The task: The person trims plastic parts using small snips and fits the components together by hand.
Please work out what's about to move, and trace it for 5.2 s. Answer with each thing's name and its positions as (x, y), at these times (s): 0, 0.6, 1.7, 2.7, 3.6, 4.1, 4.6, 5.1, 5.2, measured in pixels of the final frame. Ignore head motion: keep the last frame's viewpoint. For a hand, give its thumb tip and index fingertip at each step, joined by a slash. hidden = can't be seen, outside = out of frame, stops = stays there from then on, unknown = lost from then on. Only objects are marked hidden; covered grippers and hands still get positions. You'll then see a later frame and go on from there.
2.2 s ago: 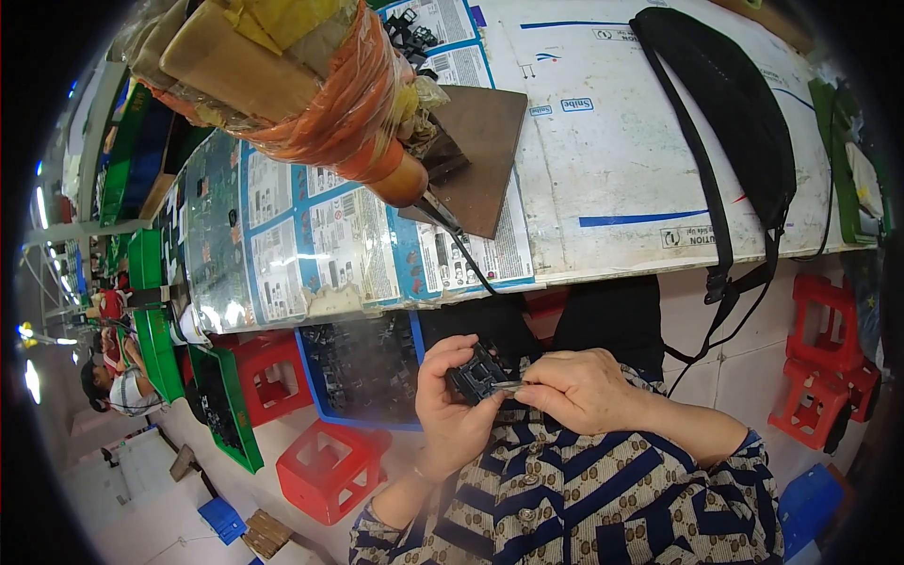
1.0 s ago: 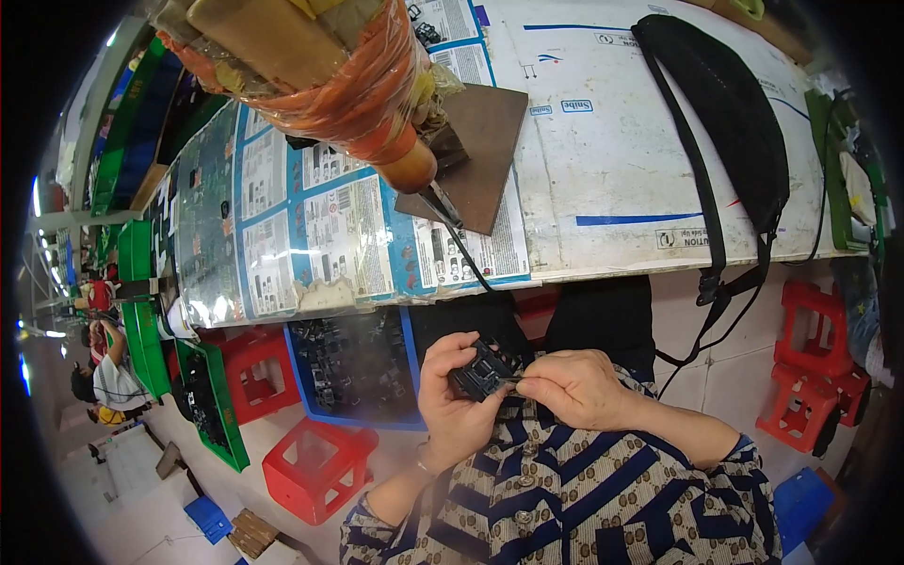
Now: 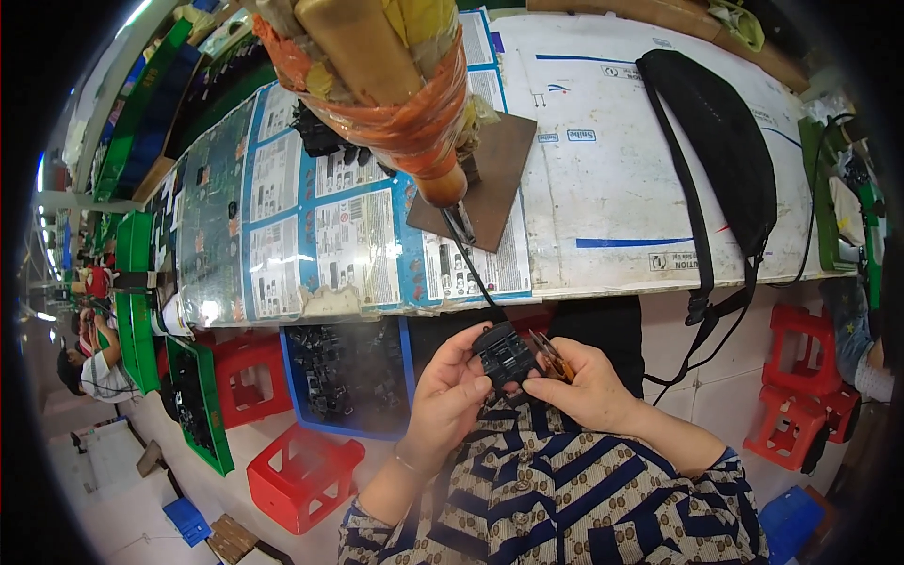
orange-handled snips: (552, 357) (542, 351) (547, 316) (551, 266) (538, 257) (540, 272) (547, 269) (545, 262) (545, 260)
black plastic chassis part: (504, 357) (506, 361) (513, 354) (504, 303) (493, 288) (504, 310) (510, 312) (503, 300) (503, 296)
left hand: (490, 375)/(491, 325) (486, 364)/(502, 342) (496, 356)/(514, 336) (493, 325)/(485, 280) (475, 292)/(472, 276) (487, 314)/(486, 298) (493, 314)/(492, 297) (486, 309)/(486, 287) (489, 309)/(487, 280)
right hand: (528, 386)/(537, 378) (536, 377)/(529, 368) (531, 347)/(527, 337) (532, 289)/(525, 287) (516, 281)/(516, 277) (522, 305)/(522, 294) (529, 304)/(531, 295) (527, 289)/(525, 287) (528, 286)/(525, 283)

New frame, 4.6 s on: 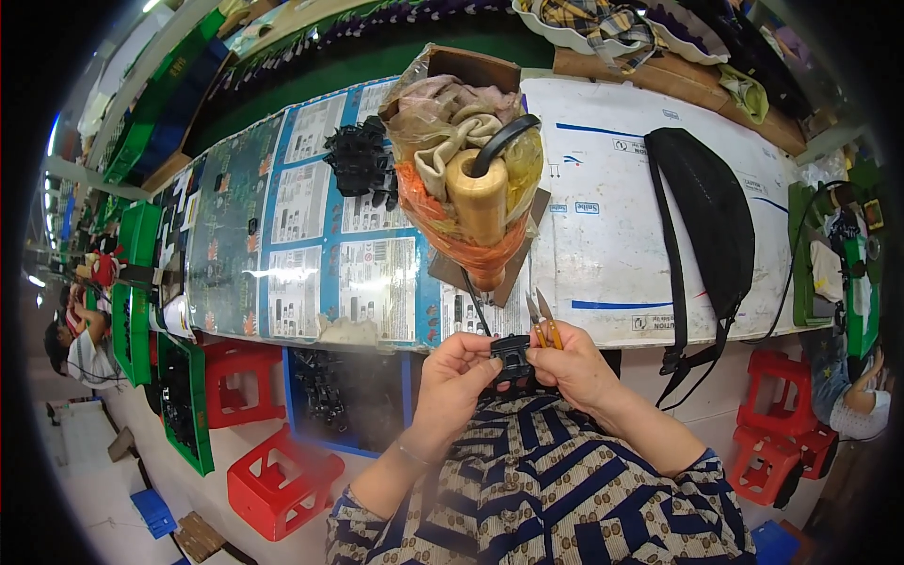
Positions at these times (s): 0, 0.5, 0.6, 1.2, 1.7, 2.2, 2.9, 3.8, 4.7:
orange-handled snips: (545, 325) (544, 319) (545, 317) (545, 293) (550, 287) (551, 285) (551, 285) (550, 290) (541, 322)
black plastic chassis part: (511, 359) (507, 348) (507, 345) (505, 325) (508, 325) (509, 324) (509, 324) (509, 327) (500, 351)
left hand: (498, 360)/(498, 345) (492, 355)/(493, 337) (494, 355)/(494, 331) (492, 328)/(491, 305) (492, 319)/(489, 302) (492, 316)/(492, 295) (492, 316)/(492, 295) (493, 321)/(490, 302) (487, 365)/(481, 329)
right hand: (528, 353)/(530, 345) (528, 340)/(525, 337) (528, 337)/(526, 335) (525, 310)/(522, 309) (528, 302)/(525, 304) (528, 300)/(525, 300) (528, 300)/(525, 301) (529, 304)/(525, 306) (524, 339)/(514, 337)

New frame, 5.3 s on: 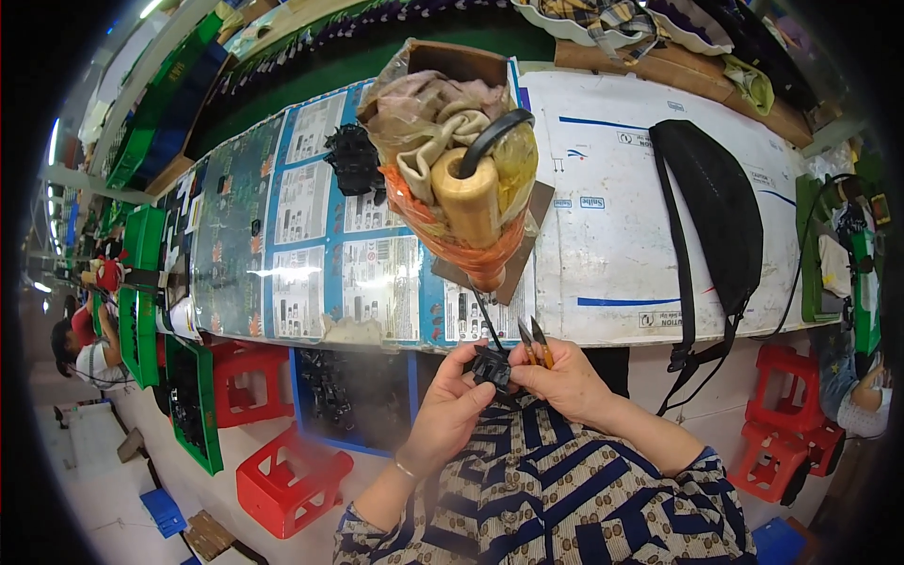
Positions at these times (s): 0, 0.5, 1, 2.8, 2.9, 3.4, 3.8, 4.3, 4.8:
orange-handled snips: (537, 347) (533, 352) (539, 332) (536, 300) (535, 299) (536, 300) (535, 299) (534, 300) (534, 317)
black plastic chassis part: (492, 369) (493, 379) (482, 355) (476, 324) (476, 324) (476, 323) (475, 322) (475, 323) (473, 335)
left hand: (491, 386)/(488, 345) (492, 392)/(493, 358) (485, 372)/(482, 341) (486, 337)/(473, 307) (485, 338)/(474, 306) (487, 336)/(475, 306) (486, 336)/(475, 305) (487, 338)/(476, 305) (482, 356)/(476, 320)
right hand: (513, 372)/(510, 369) (509, 378)/(510, 378) (516, 351)/(508, 344) (509, 321)/(505, 320) (509, 321)/(505, 320) (508, 322)/(504, 320) (507, 323)/(503, 320) (508, 325)/(504, 321) (506, 342)/(502, 339)

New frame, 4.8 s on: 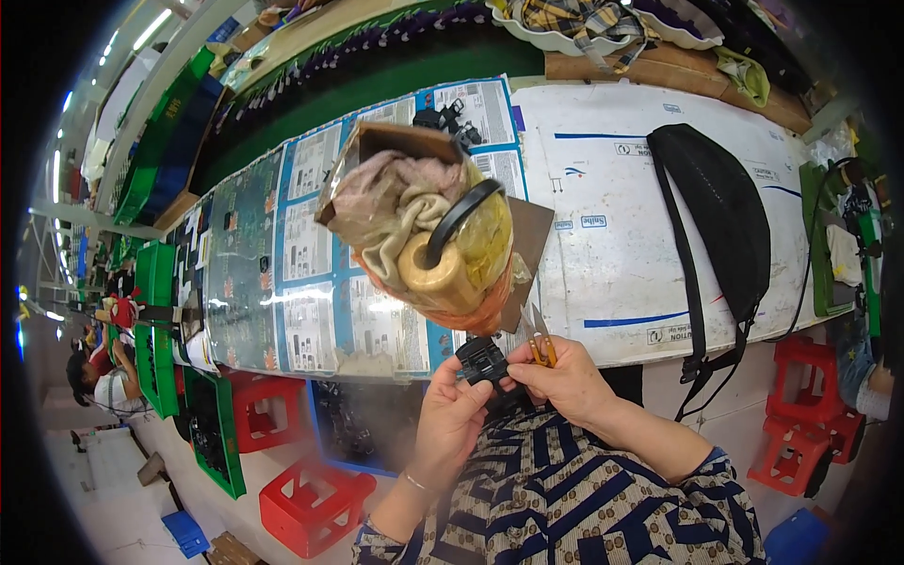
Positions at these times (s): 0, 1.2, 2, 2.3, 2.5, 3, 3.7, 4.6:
orange-handled snips: (540, 342) (557, 341) (564, 341) stops
black plastic chassis part: (482, 362) (492, 402) (421, 365) (325, 341) (301, 330) (292, 321) (288, 340) (288, 340)
black plastic chassis part: hidden hidden hidden hidden hidden hidden (351, 211) (345, 293)
left hand: (490, 384)/(483, 349) (491, 422)/(491, 385) (422, 389)/(411, 359) (322, 347)/(312, 333) (294, 334)/(288, 327) (277, 312)/(264, 302) (364, 225)/(348, 201) (338, 307)/(296, 276)
right hand: (513, 369)/(510, 365) (535, 364)/(532, 366) (541, 364)/(539, 360) (542, 361)/(542, 362) (541, 362)/(539, 361) (546, 356)/(545, 355) (544, 360)/(544, 358) (542, 363)/(542, 360)

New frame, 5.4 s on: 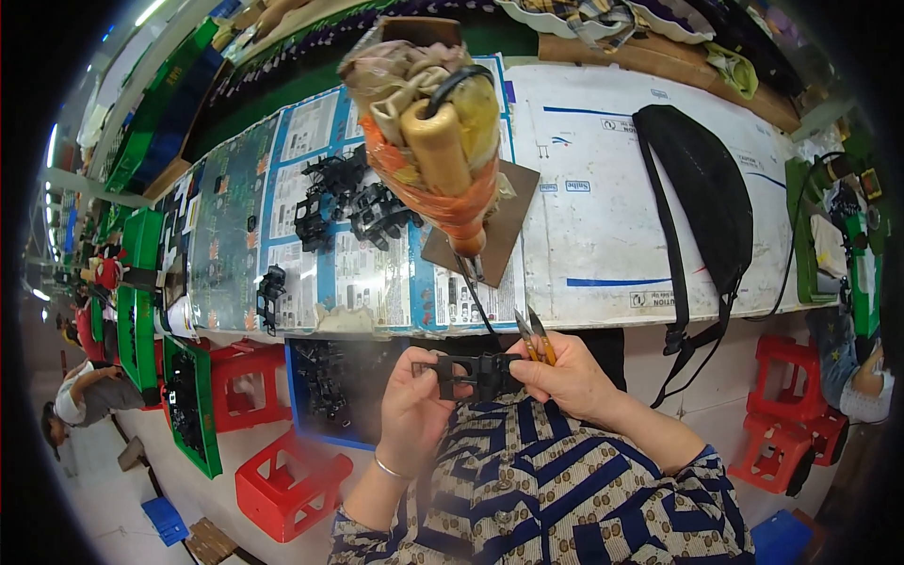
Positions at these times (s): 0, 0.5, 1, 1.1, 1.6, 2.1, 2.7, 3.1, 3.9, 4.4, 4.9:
orange-handled snips: (537, 340) (538, 345) (536, 340) (533, 348) (533, 366) (536, 370) (547, 356) (534, 363) (532, 366) (512, 384) (504, 386)
black plastic chassis part: (472, 374) (492, 395) (498, 387) (494, 388) (495, 397) (513, 393) (517, 386) (508, 385) (508, 392) (491, 404) (484, 409)
left hand: (429, 372)/(430, 361) (445, 383)/(454, 371) (484, 406)/(473, 383) (481, 405)/(470, 383) (482, 400)/(473, 390) (489, 390)/(485, 391) (487, 387)/(475, 390) (483, 387)/(470, 393) (478, 397)/(469, 402) (470, 407)/(458, 413) (463, 410)/(454, 416)
right hand: (514, 367)/(508, 365) (518, 372)/(522, 377) (523, 356)/(521, 377) (521, 364)/(520, 382) (518, 385)/(521, 388) (525, 390)/(529, 385) (527, 384)/(523, 365) (516, 389)/(510, 372) (519, 392)/(515, 377) (501, 406)/(497, 392) (493, 411)/(489, 396)

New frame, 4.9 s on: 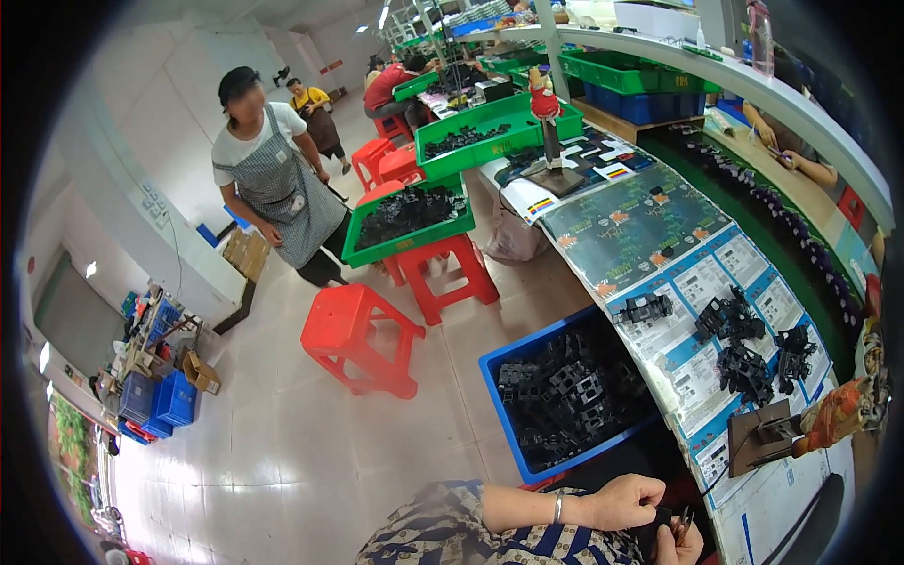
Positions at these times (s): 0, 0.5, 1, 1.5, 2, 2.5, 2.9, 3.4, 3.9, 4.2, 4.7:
orange-handled snips: (684, 524) (691, 524) (697, 519) (696, 517) (682, 501) (652, 396) (651, 392) (644, 379) hidden hidden hidden
black plastic chassis part: (658, 523) (663, 522) (666, 517) (663, 517) (642, 485) (601, 421) (603, 420) (602, 417) (598, 407) (595, 401) (617, 406)
left hand: (650, 510)/(640, 506) (652, 517)/(646, 509) (652, 519)/(651, 508) (649, 519)/(650, 508) (626, 494)/(631, 478) (596, 433)/(599, 414) (593, 431)/(597, 414) (591, 426)/(594, 410) (618, 427)/(634, 396) (586, 418)/(590, 402) (603, 418)/(606, 404)
right hand: (660, 529)/(665, 520) (673, 524)/(675, 518) (677, 520)/(677, 518) (675, 520)/(674, 516) (672, 502)/(673, 497) (670, 381)/(629, 396) (669, 379)/(630, 395) (661, 367)/(624, 384) (653, 358)/(626, 374) (645, 382)/(619, 381) (688, 493)/(686, 491)

